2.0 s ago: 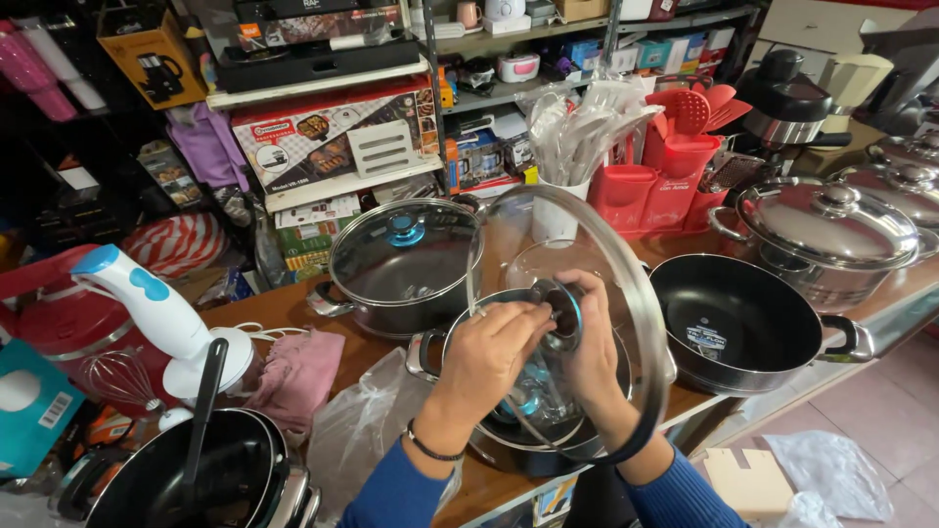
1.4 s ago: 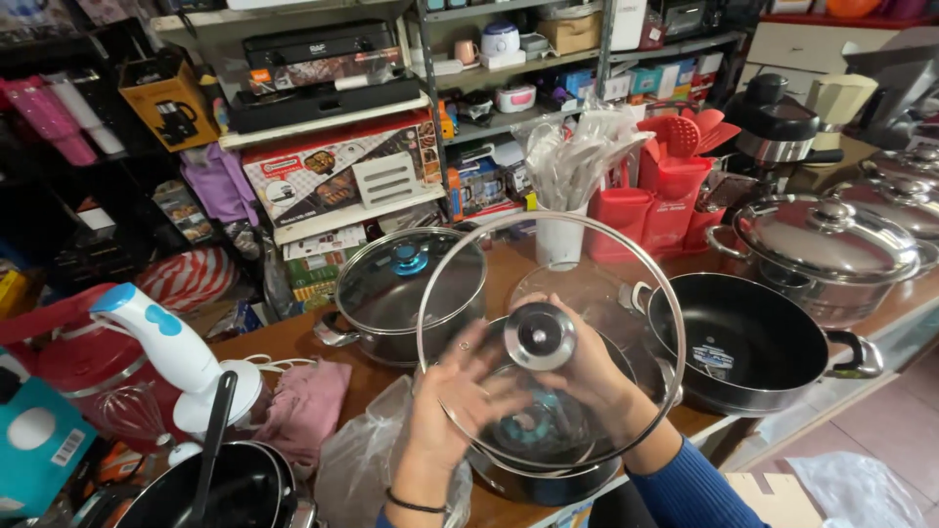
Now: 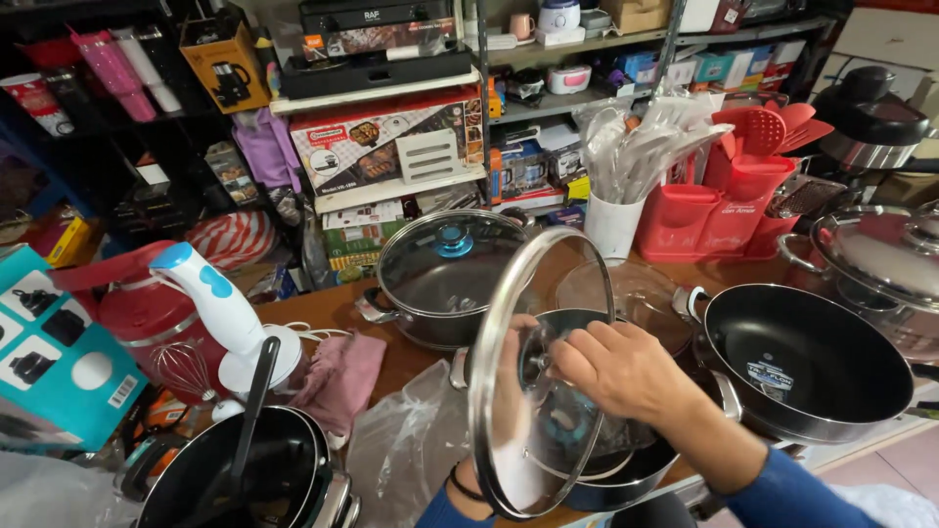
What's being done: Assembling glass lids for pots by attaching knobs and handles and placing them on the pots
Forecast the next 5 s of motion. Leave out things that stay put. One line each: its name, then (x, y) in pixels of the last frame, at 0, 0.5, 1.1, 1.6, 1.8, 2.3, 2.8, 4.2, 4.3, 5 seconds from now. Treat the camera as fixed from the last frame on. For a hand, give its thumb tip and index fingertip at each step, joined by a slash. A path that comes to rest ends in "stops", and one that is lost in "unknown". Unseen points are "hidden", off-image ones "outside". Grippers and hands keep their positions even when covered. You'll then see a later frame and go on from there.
glass lid with blue knob: (540, 370) (563, 379) (546, 369) (568, 364) (648, 352) (830, 320) (812, 333) (800, 340) stops
small clear plastic bag: hidden hidden hidden hidden hidden hidden hidden (575, 385) (575, 385) (557, 376)
left hand: (513, 335)/(538, 328) (525, 344)/(547, 343) (527, 335)/(540, 330) (532, 324)/(549, 320) (600, 310)/(608, 298) (850, 308)/(838, 288) (823, 325)/(830, 310) (535, 391)/(537, 353) (520, 389)/(525, 356) (527, 384)/(525, 359)
right hand: (553, 367)/(562, 349) (566, 376)/(566, 372) (550, 369)/(565, 364) (571, 361)/(580, 356) (735, 379)/(650, 338) (912, 414)/outside (872, 419)/(909, 386) (645, 392)/(653, 352) (604, 387)/(604, 347) (573, 455)/(549, 361)

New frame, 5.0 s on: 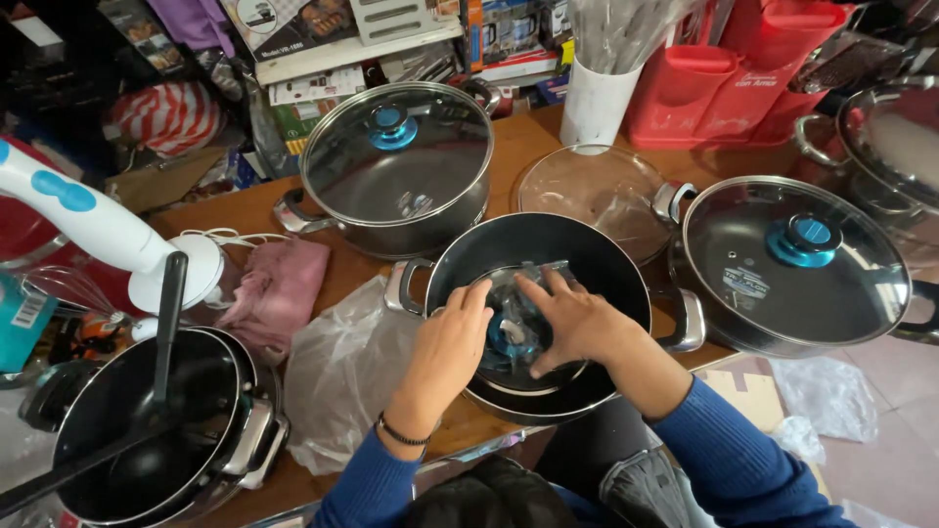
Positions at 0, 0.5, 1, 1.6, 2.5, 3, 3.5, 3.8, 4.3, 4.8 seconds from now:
small clear plastic bag: (525, 301) (536, 286) (530, 284) (401, 254) (319, 322) (294, 294) stops
steel-rimmed glass lid without knob: (352, 378) (352, 378) (352, 378) (352, 378) (352, 378) (352, 378) (352, 378) (375, 383) (309, 363) (168, 363)
large translucent plastic bag: (349, 374) (349, 374) (349, 374) (349, 374) (349, 374) (349, 374) (349, 374) (377, 384) (317, 371) (163, 398)
left hand: (488, 312)/(489, 283) (510, 305)/(504, 283) (523, 305)/(471, 238) (328, 286)/(316, 278) (392, 328)/(374, 315) (353, 378)/(363, 375) (346, 320)/(345, 314) (346, 301)/(323, 307) (307, 275)/(287, 284) (125, 327)/(106, 316)
right hand: (538, 379)/(519, 278) (552, 354)/(521, 296) (581, 277)/(555, 249) (566, 273)/(574, 249) (566, 285)/(566, 264) (562, 289)/(560, 269) (560, 296)/(557, 279) (559, 296)/(555, 280) (563, 298)/(560, 280) (554, 304)/(552, 241)

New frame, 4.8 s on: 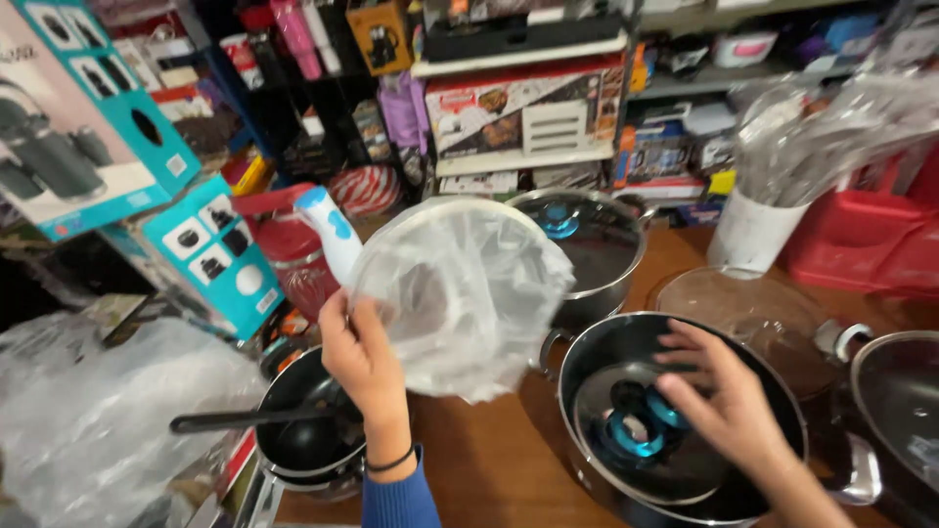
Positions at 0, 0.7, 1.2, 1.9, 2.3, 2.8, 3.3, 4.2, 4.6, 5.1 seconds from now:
steel-rimmed glass lid without knob: (452, 293) (554, 357) (508, 363) (518, 387) (347, 324) (144, 351) (238, 333) (744, 331) (745, 347) (706, 364)
large translucent plastic bag: (461, 301) (563, 357) (532, 360) (608, 377) (667, 323) (426, 293) (439, 340) (464, 393) stops
left hand: (362, 304)/(352, 295) (460, 336)/(456, 320) (442, 338)/(449, 328) (471, 359)/(488, 351) (338, 357)/(355, 338) (141, 455)/(158, 433) (249, 408)/(252, 380) (521, 445)/(493, 397) (502, 431)/(487, 396) (548, 394)/(553, 352)
right hand: (664, 383)/(670, 328) (690, 349)/(690, 321) (655, 331)/(643, 321) (784, 333)/(761, 367) (843, 345)/(824, 337) (500, 290)/(515, 307) (477, 390)/(481, 386) (784, 416)/(779, 380) (787, 428)/(780, 393) (757, 441)/(743, 412)

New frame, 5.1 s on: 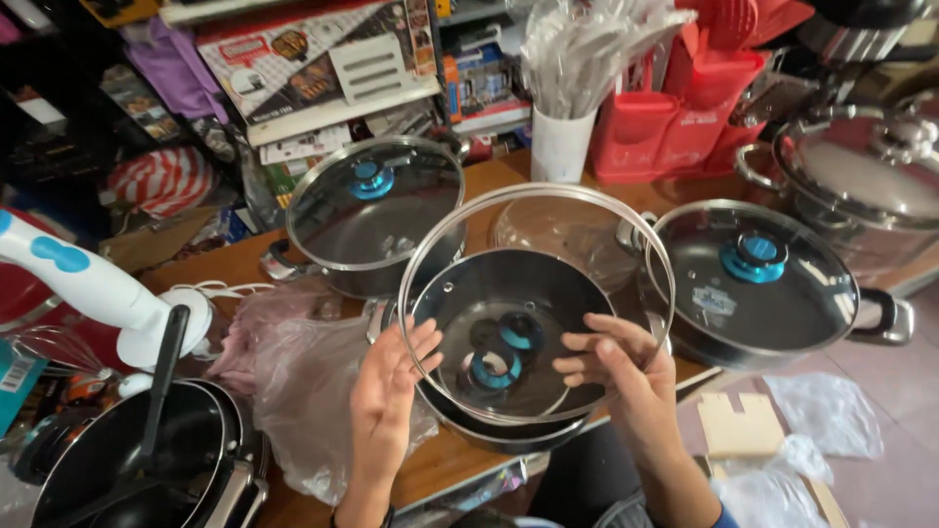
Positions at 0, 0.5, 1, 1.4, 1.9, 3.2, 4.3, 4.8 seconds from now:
steel-rimmed glass lid without knob: (536, 304) (418, 350) (337, 413) (343, 407) (341, 408) (349, 398) (352, 400) (363, 387)
blue metallic knob base: (494, 365) (494, 365) (494, 365) (494, 365) (503, 352) (482, 341) stops
black round knob: (484, 329) (484, 329) (484, 329) (484, 329) (484, 329) (484, 329) (484, 329) (508, 306)
left hand: (406, 372)/(405, 322) (337, 389)/(352, 360) (272, 436)/(287, 405) (286, 431)/(299, 397) (287, 426)/(298, 396) (295, 417)/(308, 385) stops
right hand: (603, 345)/(588, 320) (546, 305)/(517, 304) (543, 350)/(510, 323) (551, 323)/(546, 324) (532, 377)/(490, 331) (498, 307)/(501, 303) (538, 369)/(532, 329) (523, 330)/(510, 285)

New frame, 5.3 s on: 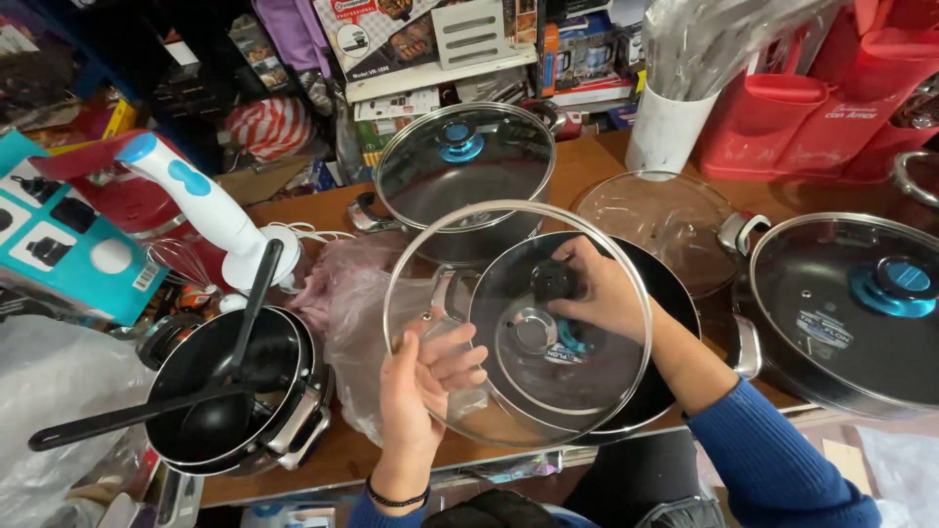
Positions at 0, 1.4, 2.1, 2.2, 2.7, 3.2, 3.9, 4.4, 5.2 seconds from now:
steel-rimmed glass lid without knob: (516, 323) (424, 326) (403, 345) (403, 344) (426, 335) (405, 320) (396, 330) (395, 332) (387, 335)
blue metallic knob base: (572, 337) (572, 337) (569, 326) (571, 319) (582, 251) (564, 285) (516, 316) (543, 300) (534, 336)
left hand: (407, 337)/(440, 312) (347, 354)/(371, 330) (330, 364)/(355, 342) (328, 365)/(354, 343) (346, 355)/(373, 334) (328, 355)/(353, 330) (318, 364)/(344, 340) stops
right hand: (551, 309)/(560, 263) (584, 296)/(577, 293) (581, 357)/(589, 330) (584, 348)/(589, 328) (585, 274)/(595, 261) (568, 323)/(570, 303) (539, 343)/(540, 326) (551, 328)/(550, 317) (552, 375)/(544, 348)

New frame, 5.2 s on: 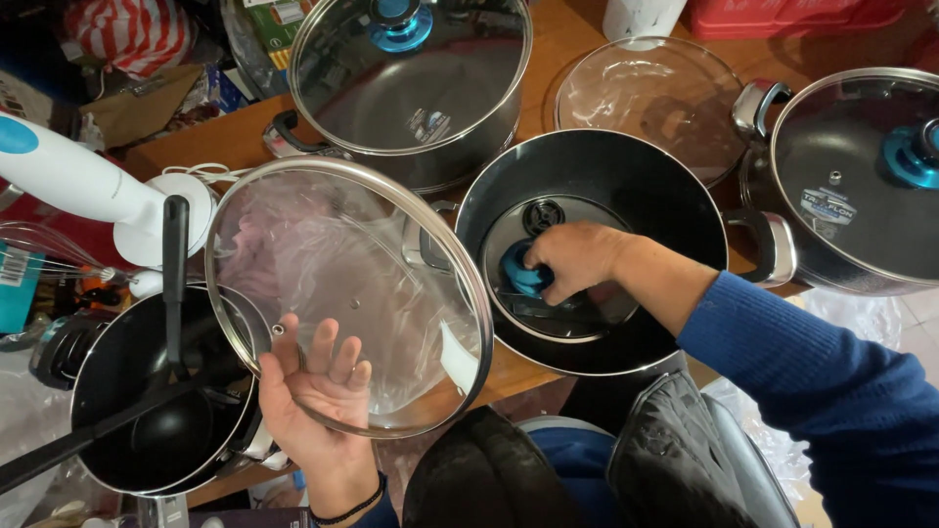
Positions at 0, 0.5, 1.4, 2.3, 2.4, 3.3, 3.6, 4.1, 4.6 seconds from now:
steel-rimmed glass lid without knob: (349, 298) (350, 302) (385, 283) (469, 252) (473, 242) (583, 283) (565, 277) (554, 291) (579, 297)
blue metallic knob base: (524, 265) (513, 238) hidden (512, 249) (513, 206) (561, 255) (540, 266) (519, 279) (545, 273)
left hand: (268, 359)/(291, 323) (268, 363)/(291, 326) (268, 348)/(300, 309) (316, 308)/(364, 254) (320, 299)/(367, 246) (391, 273)/(462, 246) (380, 278)/(447, 248) (373, 285)/(437, 265) (405, 281)/(469, 265)
right hand: (547, 302)/(532, 272) (532, 272)/(527, 264) (558, 244)/(547, 224) (529, 251)/(528, 257) (536, 219)/(538, 231) (614, 210)/(571, 249) (589, 219)/(530, 248) (595, 216)/(555, 250) (560, 230)/(561, 203)

